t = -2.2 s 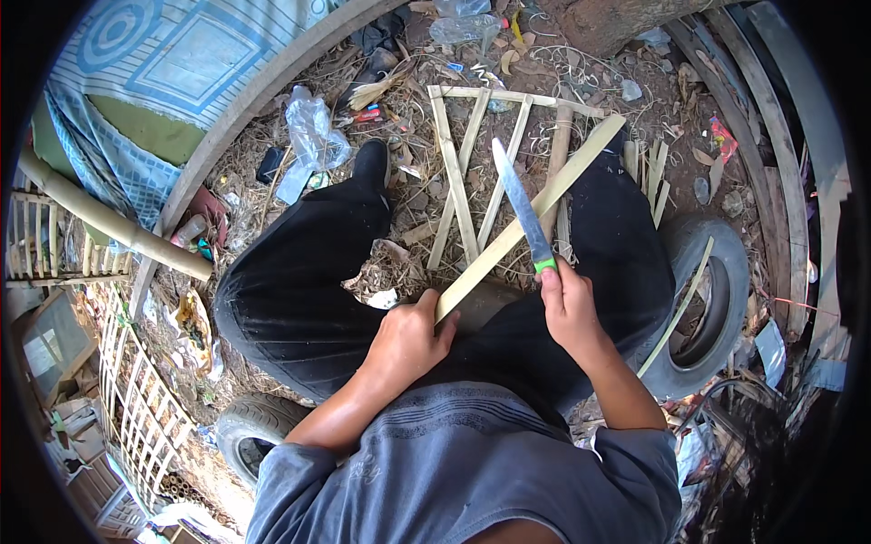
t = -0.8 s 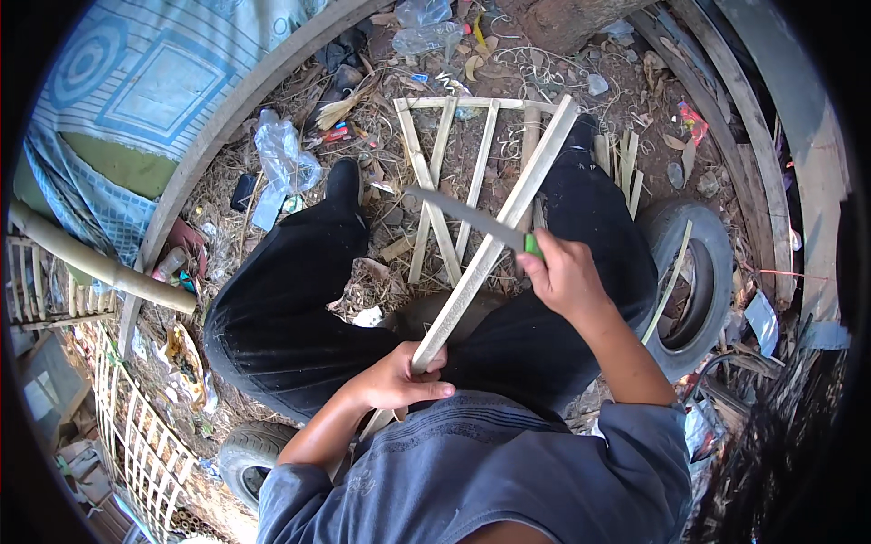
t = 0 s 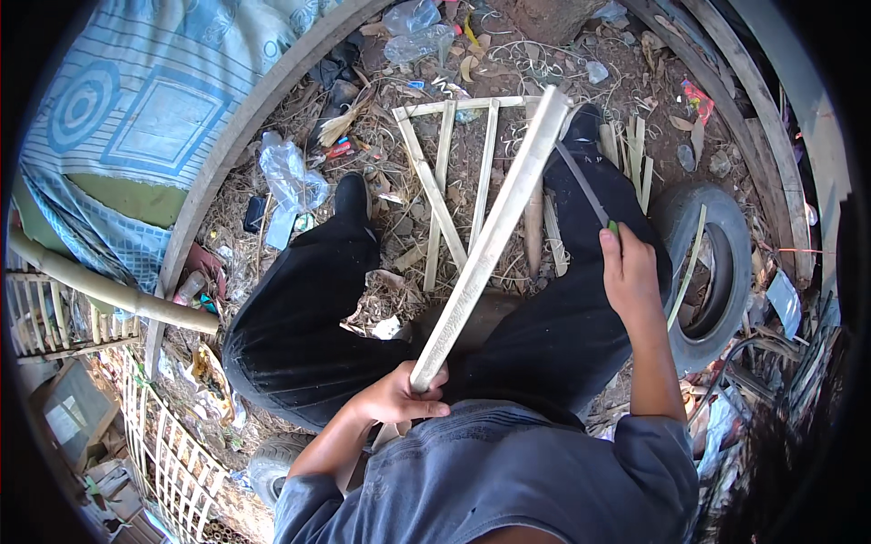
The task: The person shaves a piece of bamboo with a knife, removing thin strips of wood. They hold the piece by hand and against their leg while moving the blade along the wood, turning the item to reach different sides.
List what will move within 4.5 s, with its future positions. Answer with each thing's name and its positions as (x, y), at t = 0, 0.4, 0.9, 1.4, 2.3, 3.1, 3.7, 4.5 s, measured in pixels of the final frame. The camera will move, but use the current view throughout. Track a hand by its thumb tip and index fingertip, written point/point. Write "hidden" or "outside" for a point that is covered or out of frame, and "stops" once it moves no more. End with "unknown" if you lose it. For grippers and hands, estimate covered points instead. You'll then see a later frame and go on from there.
long bamboo strip: (485, 253) (467, 243) (467, 268) (452, 243) (487, 252) (499, 246) (464, 248) (434, 242)
knife with green handle: (593, 203) (457, 260) (601, 127) (435, 271) (548, 186) (457, 269) (578, 178) (610, 164)
left hand: (450, 407)/(424, 389) (444, 384)/(422, 376) (431, 372)/(412, 364) (421, 350)/(418, 367) (443, 350)/(435, 373) (474, 302)/(476, 323) (449, 311)/(451, 328) (422, 313)/(430, 329)
right hand: (605, 224)/(612, 236) (497, 280)/(520, 271) (600, 138)/(608, 155) (472, 284)/(494, 274) (538, 224)/(537, 232) (497, 285)/(525, 274) (592, 212)/(595, 220) (611, 207)/(608, 211)

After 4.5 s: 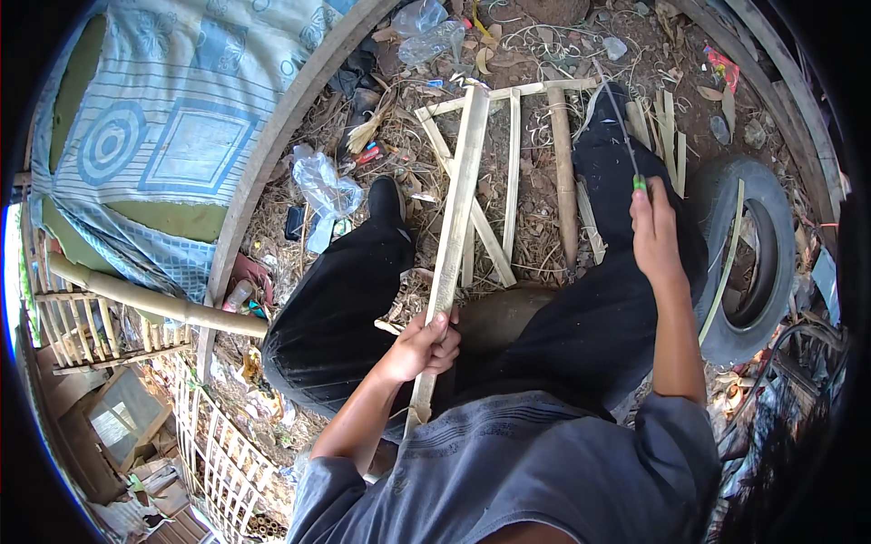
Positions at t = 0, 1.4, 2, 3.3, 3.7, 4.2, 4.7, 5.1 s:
long bamboo strip: (452, 239) (459, 243) (487, 262) (464, 236) (503, 239) (518, 264) (512, 262) (516, 269)
knife with green handle: (627, 143) (440, 269) (535, 154) (651, 103) (546, 178) (569, 203) (523, 249) (548, 201)
left hand: (443, 310)/(453, 325) (444, 315)/(456, 331) (472, 323)/(470, 335) (451, 321)/(443, 329) (467, 331)/(455, 336) (479, 346)/(463, 347) (473, 349)/(459, 348) (482, 369)/(456, 370)
right hand: (632, 189)/(632, 194) (488, 280)/(513, 273) (564, 166)/(585, 165) (654, 152)/(653, 168) (570, 230)/(573, 244) (586, 254)/(595, 252) (563, 277)/(576, 272) (575, 249)/(588, 247)

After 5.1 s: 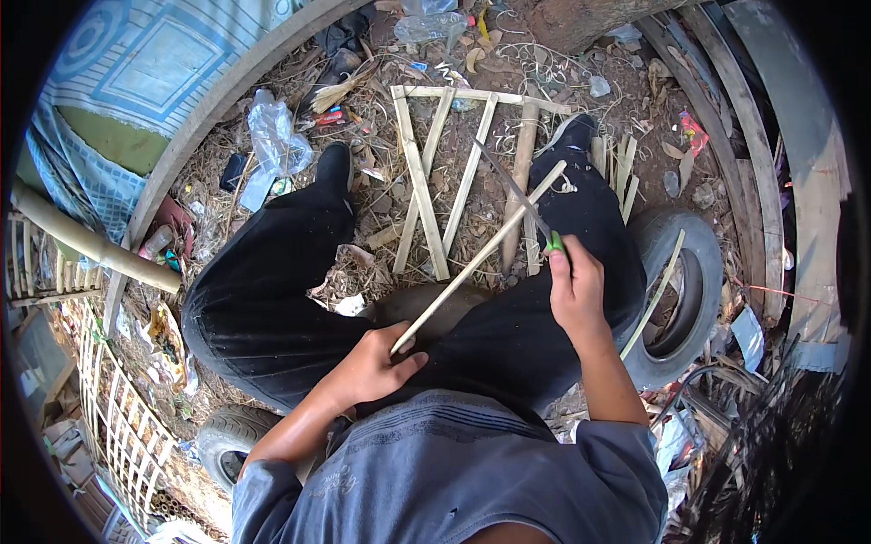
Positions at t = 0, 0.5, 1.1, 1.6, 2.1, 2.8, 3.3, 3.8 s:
long bamboo strip: (476, 262) (441, 268) (417, 262) (415, 256) (425, 258) (421, 249) (438, 256) (432, 270)
knife with green handle: (525, 204) (509, 199) (503, 191) (562, 154) (436, 242) (430, 248) (461, 211) (591, 137)
left hand: (425, 359)/(398, 355) (411, 375)/(385, 363) (395, 374)/(371, 357) (372, 336)/(376, 362) (387, 334)/(391, 363) (398, 320)/(397, 347) (400, 319)/(407, 337) (395, 334)/(400, 344)
right hand: (542, 255)/(551, 256) (543, 232)/(553, 234) (525, 221)/(537, 224) (556, 200)/(541, 222) (480, 247)/(503, 241) (458, 259)/(482, 256) (500, 238)/(516, 240) (590, 162)/(586, 180)

